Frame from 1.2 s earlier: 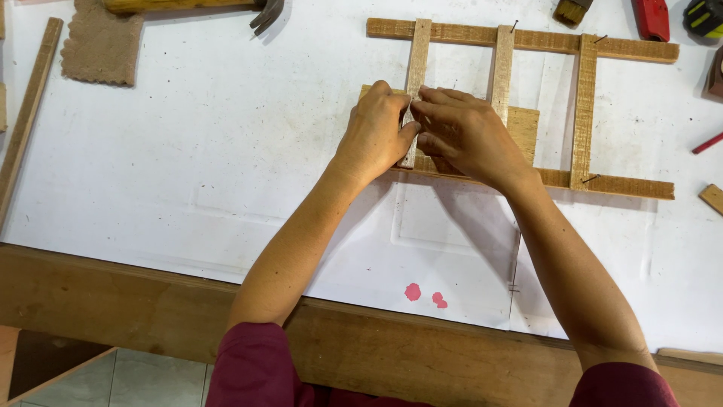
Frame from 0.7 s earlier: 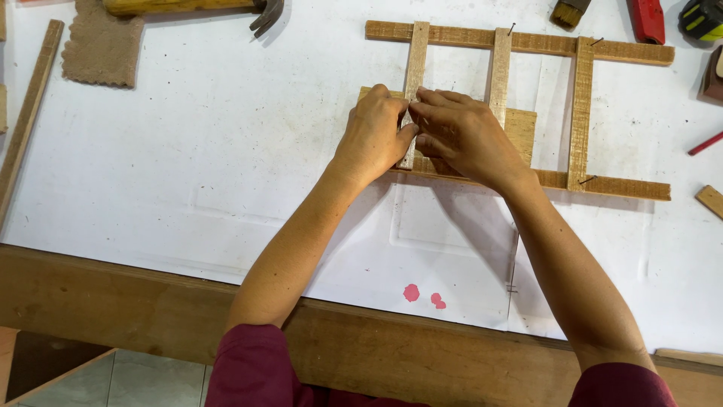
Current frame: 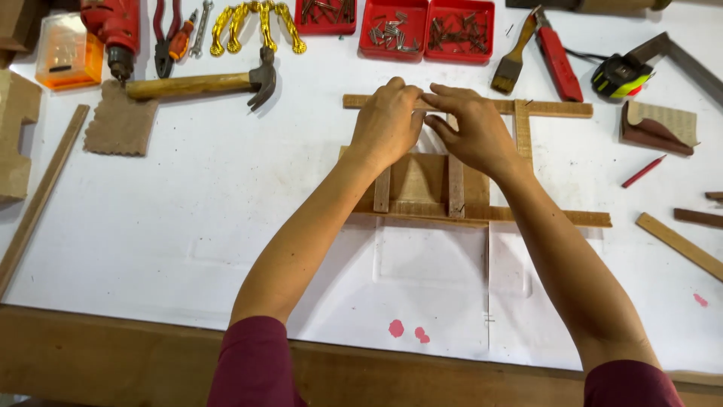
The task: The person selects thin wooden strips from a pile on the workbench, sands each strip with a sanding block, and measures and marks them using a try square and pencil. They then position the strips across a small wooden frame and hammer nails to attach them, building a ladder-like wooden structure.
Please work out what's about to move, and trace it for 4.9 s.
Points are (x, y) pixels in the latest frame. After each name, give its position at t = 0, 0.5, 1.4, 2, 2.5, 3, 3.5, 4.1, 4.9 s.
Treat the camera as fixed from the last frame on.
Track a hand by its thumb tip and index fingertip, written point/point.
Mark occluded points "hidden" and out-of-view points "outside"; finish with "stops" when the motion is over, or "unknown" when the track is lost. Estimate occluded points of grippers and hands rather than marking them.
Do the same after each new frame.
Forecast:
claw hammer with wooden handle: (215, 84) (215, 84) (215, 84) (215, 84) (215, 84) (212, 83) (214, 89) (284, 157) (319, 216)
small metal nail: hidden hidden hidden (416, 74) (316, 113) (245, 84) (247, 78) (338, 132) (360, 206)
short pale wooden strip: (386, 156) (363, 162) stops
left hand: (417, 114)/(416, 97) (445, 32)/(446, 29) (446, 36)/(450, 8) (415, 81)/(409, 78) (315, 121)/(308, 116) (225, 93)/(230, 70) (230, 91)/(232, 78) (297, 157)/(284, 159) (329, 224)/(315, 218)
right hand: (429, 122)/(423, 96) (459, 39)/(456, 29) (460, 25)/(463, 16) (420, 76)/(424, 72) (320, 114)/(315, 108) (249, 83)/(237, 74) (253, 78)/(241, 68) (344, 141)/(337, 124) (372, 212)/(366, 206)

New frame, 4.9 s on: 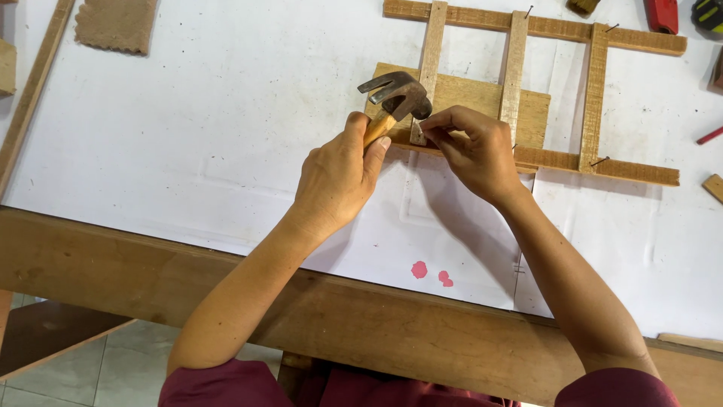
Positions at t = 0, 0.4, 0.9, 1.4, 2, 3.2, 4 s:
claw hammer with wooden handle: (371, 132) (373, 135) (373, 155) (375, 154) (375, 154) (375, 149) (371, 148)
small metal nail: (418, 125) (420, 127) (429, 136) (426, 134) (426, 136) (419, 136) (420, 129)
left hand: (386, 142)/(367, 134) (389, 143)/(371, 133) (397, 157)/(378, 139) (398, 159)/(380, 137) (400, 160)/(383, 140) (401, 151)/(382, 126) (394, 151)/(376, 128)
right hand: (431, 135)/(426, 127) (428, 136)/(428, 127) (434, 135)/(458, 121) (431, 136)/(458, 128) (429, 137)/(458, 133) (425, 136)/(449, 132) (425, 132)/(447, 129)

